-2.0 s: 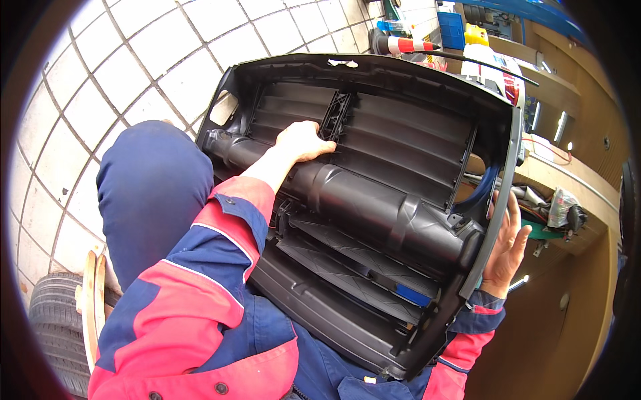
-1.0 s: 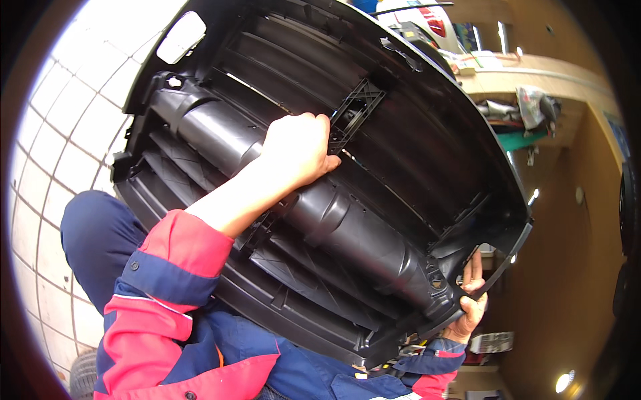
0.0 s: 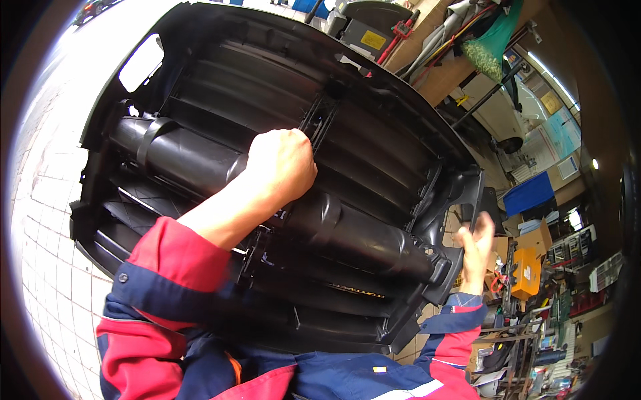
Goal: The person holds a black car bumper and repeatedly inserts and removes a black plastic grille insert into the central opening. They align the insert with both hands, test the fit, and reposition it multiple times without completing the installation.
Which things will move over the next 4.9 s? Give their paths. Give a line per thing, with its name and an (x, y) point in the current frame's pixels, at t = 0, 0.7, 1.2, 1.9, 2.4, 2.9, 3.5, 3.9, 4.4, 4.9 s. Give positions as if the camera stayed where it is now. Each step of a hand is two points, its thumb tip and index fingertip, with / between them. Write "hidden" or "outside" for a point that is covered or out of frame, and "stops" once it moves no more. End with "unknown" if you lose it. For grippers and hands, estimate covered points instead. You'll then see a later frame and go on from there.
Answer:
black plastic grille shutter housing: (280, 195) (263, 180) (255, 185) (255, 186) (254, 184) (252, 181) (257, 174) stops
small black plastic lattice insert: (317, 126) (298, 132) (309, 132) (311, 130) (309, 129) (303, 132) (295, 127) stops
left hand: (311, 166)/(291, 154) (292, 224)/(291, 167) (299, 197)/(291, 167) (301, 197)/(293, 166) (300, 198)/(293, 167) (299, 218)/(294, 169) (291, 226)/(292, 170) (290, 224)/(293, 168) stops
right hand: (463, 226)/(481, 210) (310, 124)/(325, 101) (317, 102)/(327, 91) (316, 99)/(325, 89) (316, 101)/(325, 91) (313, 106)/(322, 93) (294, 158)/(319, 94) (292, 159)/(314, 95) (293, 147)/(319, 90) (299, 121)/(310, 88)

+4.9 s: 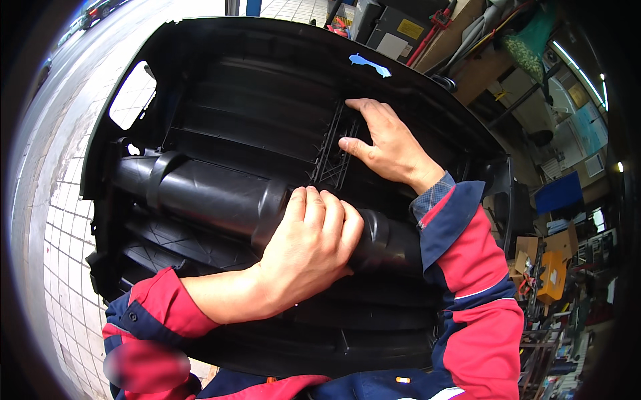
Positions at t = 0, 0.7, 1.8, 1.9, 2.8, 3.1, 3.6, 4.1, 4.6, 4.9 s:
left hand: (336, 263)/(341, 204) (336, 264)/(341, 206) (342, 260)/(342, 203) (341, 261)/(342, 202) (337, 258)/(340, 201) (339, 258)/(341, 202) (338, 256)/(343, 202) (264, 125)/(240, 99) (148, 84)/(129, 92) (150, 88)/(125, 86)
right hand: (341, 144)/(352, 100) (326, 184)/(340, 107) (327, 161)/(346, 101) (327, 162)/(344, 102) (321, 176)/(340, 99) (321, 177)/(340, 101) (321, 174)/(339, 102) (327, 175)/(342, 102) (323, 183)/(337, 104) (322, 182)/(340, 98)

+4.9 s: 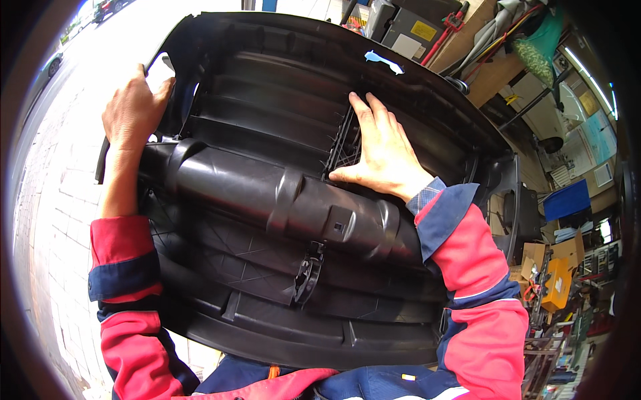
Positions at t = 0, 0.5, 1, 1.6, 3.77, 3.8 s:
left hand: (168, 79)/(143, 77) (161, 79)/(140, 76) (157, 81)/(136, 74) (140, 78)/(134, 70) (279, 230)/(307, 168) (290, 252)/(323, 191)
right hand: (335, 175)/(354, 94) (336, 168)/(361, 88) (340, 161)/(360, 90) (373, 122)/(364, 99) (351, 136)/(363, 100) (351, 137)/(363, 101)

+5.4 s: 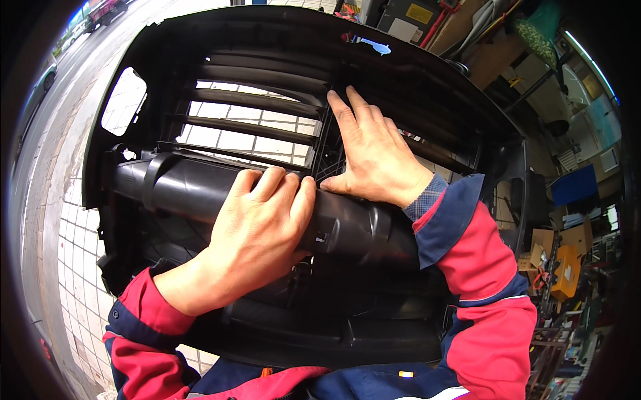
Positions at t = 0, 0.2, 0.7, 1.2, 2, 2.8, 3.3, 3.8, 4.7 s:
right hand: (330, 180)/(333, 91) (328, 178)/(331, 90) (325, 177)/(332, 94) (331, 176)/(336, 103) (324, 168)/(333, 90) (326, 171)/(323, 92) (320, 151)/(335, 88) (328, 150)/(334, 100) (324, 175)/(318, 95)

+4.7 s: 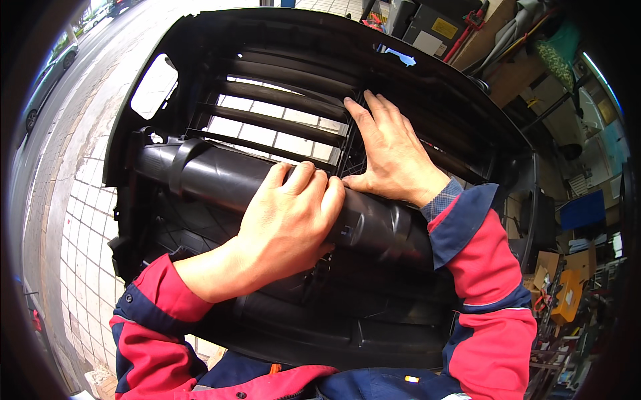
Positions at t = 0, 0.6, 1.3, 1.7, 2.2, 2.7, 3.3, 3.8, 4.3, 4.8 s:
left hand: (317, 245)/(335, 183) (319, 241)/(334, 186) (319, 240)/(332, 185) (317, 239)/(332, 184) (316, 236)/(331, 186) (320, 238)/(332, 184) (316, 244)/(334, 184) (317, 243)/(333, 185) (318, 239)/(329, 191) (321, 237)/(329, 196)
right hand: (348, 176)/(350, 98) (347, 177)/(350, 102) (343, 170)/(345, 97) (344, 164)/(346, 89) (344, 161)/(350, 89) (356, 124)/(364, 86) (363, 122)/(364, 90) (348, 137)/(362, 90) (354, 131)/(360, 101) (354, 141)/(357, 114)

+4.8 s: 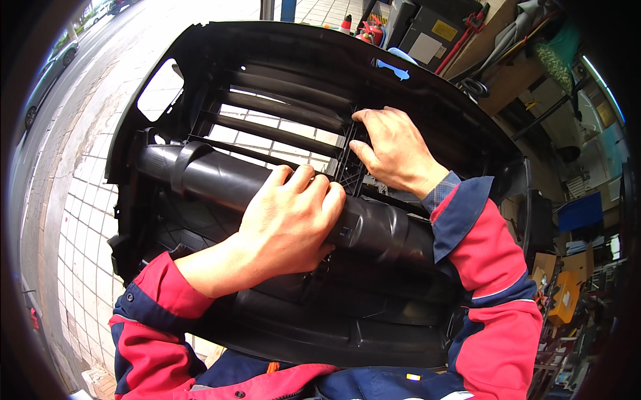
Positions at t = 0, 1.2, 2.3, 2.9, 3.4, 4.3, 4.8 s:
black plastic grille shutter housing: (319, 203) (316, 200) (318, 199) (318, 201) (318, 199) (329, 203) (360, 132)
small black plastic lattice insert: (354, 158) (349, 149) (353, 147) (351, 148) (357, 147) (357, 148) (371, 46)
left hand: (321, 237)/(329, 197) (321, 235)/(331, 189) (321, 237)/(331, 188) (319, 238)/(331, 189) (322, 239)/(333, 187) (317, 242)/(335, 187) (313, 172)/(338, 107)
right hand: (354, 144)/(357, 118) (347, 178)/(344, 105) (343, 168)/(357, 104) (347, 177)/(349, 101) (350, 171)/(357, 102) (465, 116)/(470, 101) (554, 39)/(553, 26)

